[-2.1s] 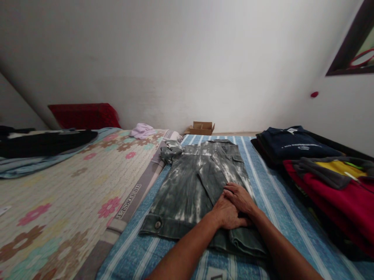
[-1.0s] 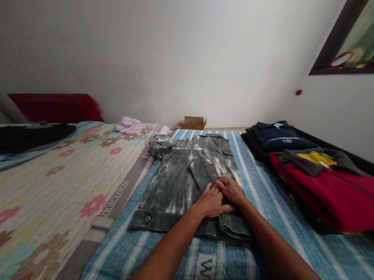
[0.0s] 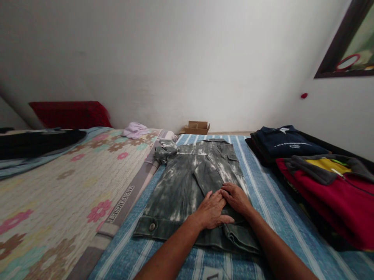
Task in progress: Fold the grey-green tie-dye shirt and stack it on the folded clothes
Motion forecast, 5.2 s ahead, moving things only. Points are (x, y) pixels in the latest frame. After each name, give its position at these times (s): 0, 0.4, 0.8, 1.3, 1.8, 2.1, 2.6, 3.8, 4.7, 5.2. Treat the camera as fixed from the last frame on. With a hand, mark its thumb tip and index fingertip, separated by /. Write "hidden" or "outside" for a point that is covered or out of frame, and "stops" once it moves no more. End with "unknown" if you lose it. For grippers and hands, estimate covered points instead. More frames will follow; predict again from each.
grey-green tie-dye shirt: (198, 185) (198, 185) (198, 185) (198, 185) (197, 188) (196, 187) (193, 185) (197, 172) (213, 175) (216, 176)
left hand: (234, 223)/(231, 197) (233, 221)/(232, 200) (203, 197)/(203, 189) (162, 195)/(158, 191) (157, 194)/(155, 200) (157, 192)/(154, 197) (168, 181)/(167, 185) (188, 187)/(187, 189) (197, 186)/(196, 190) (203, 196)/(204, 201)
right hand: (221, 189)/(220, 195) (221, 190)/(219, 194) (209, 186)/(209, 189) (192, 184)/(191, 180) (192, 184)/(190, 180) (192, 184)/(191, 180) (192, 184)/(190, 180) (178, 141)/(177, 141) (226, 138)/(226, 137) (243, 148)/(244, 147)

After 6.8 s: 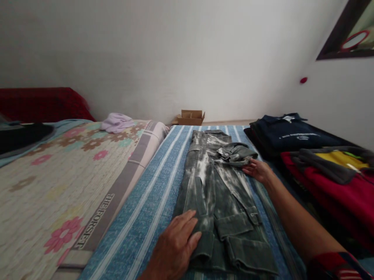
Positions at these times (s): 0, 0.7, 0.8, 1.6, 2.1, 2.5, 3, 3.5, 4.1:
left hand: (196, 233)/(200, 222) (202, 233)/(202, 218) (202, 232)/(202, 218) (211, 227)/(211, 219) (211, 230)/(212, 220) (210, 231)/(212, 220) (212, 231)/(213, 219) (212, 230)/(213, 217) (208, 230)/(213, 216)

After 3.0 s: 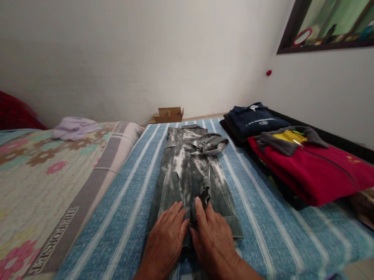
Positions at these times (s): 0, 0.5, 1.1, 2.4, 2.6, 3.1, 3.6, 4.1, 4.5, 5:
left hand: (186, 222)/(188, 211) (186, 220)/(189, 209) (182, 222)/(188, 208) (188, 215)/(193, 224) (189, 217)/(193, 224) (191, 218)/(196, 225) (189, 221)/(196, 226) (189, 221)/(197, 221) (188, 222)/(195, 219) (192, 236)/(190, 215)
right hand: (197, 227)/(197, 200) (197, 227)/(191, 206) (191, 230)/(184, 210) (200, 245)/(190, 229) (201, 244)/(190, 230) (202, 243)/(191, 235) (202, 242)/(192, 241) (203, 245)/(191, 242) (199, 239)/(188, 234) (196, 226)/(183, 215)

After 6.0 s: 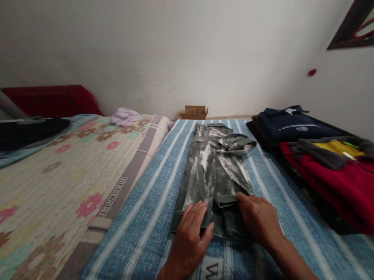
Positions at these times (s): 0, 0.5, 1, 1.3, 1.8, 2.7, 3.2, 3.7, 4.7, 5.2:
left hand: (208, 223)/(210, 207) (208, 221)/(210, 208) (208, 225)/(212, 210) (206, 226)/(212, 211) (204, 221)/(211, 206) (208, 224)/(212, 207) (202, 231)/(212, 211) (202, 236)/(212, 211) (205, 188)/(205, 180) (211, 190)/(202, 176)
right hand: (244, 202)/(238, 198) (241, 202)/(236, 200) (241, 205)/(234, 200) (238, 200)/(232, 196) (199, 188)/(199, 189) (213, 202)/(216, 206) (211, 181)/(212, 179) (209, 157)/(213, 150) (205, 158)/(207, 146) (208, 153)/(211, 142)

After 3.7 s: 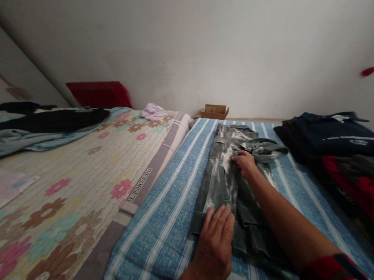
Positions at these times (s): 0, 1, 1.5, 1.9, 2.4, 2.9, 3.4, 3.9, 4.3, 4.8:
grey-green tie-dye shirt: (237, 179) (236, 178) (235, 178) (235, 178) (236, 175) (234, 175) (238, 178) (232, 173) (230, 165) (229, 161)
left hand: (223, 242)/(235, 217) (229, 191)/(228, 183) (233, 194)/(223, 177) (232, 193)/(223, 177) (230, 171)/(220, 159) (230, 166)/(221, 157) (230, 167)/(222, 158) (221, 153)/(222, 151) (222, 135)/(221, 130) (225, 135)/(220, 129)
right hand: (231, 159)/(236, 152) (227, 159)/(230, 147) (231, 154)/(235, 143) (231, 157)/(232, 144) (231, 157)/(233, 144) (239, 192)/(232, 186) (217, 230)/(218, 229) (252, 177)/(244, 174) (263, 141)/(266, 137) (262, 147)/(267, 144)

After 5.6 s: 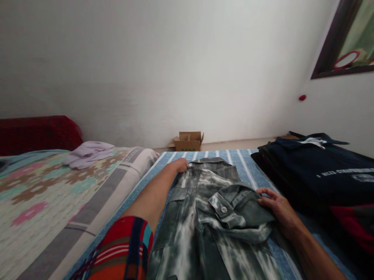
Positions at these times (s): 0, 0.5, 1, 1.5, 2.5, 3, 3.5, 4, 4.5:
right hand: (257, 201)/(257, 193) (257, 201)/(257, 193) (259, 200)/(258, 192) (259, 200)/(259, 192) (282, 204)/(279, 198) stops

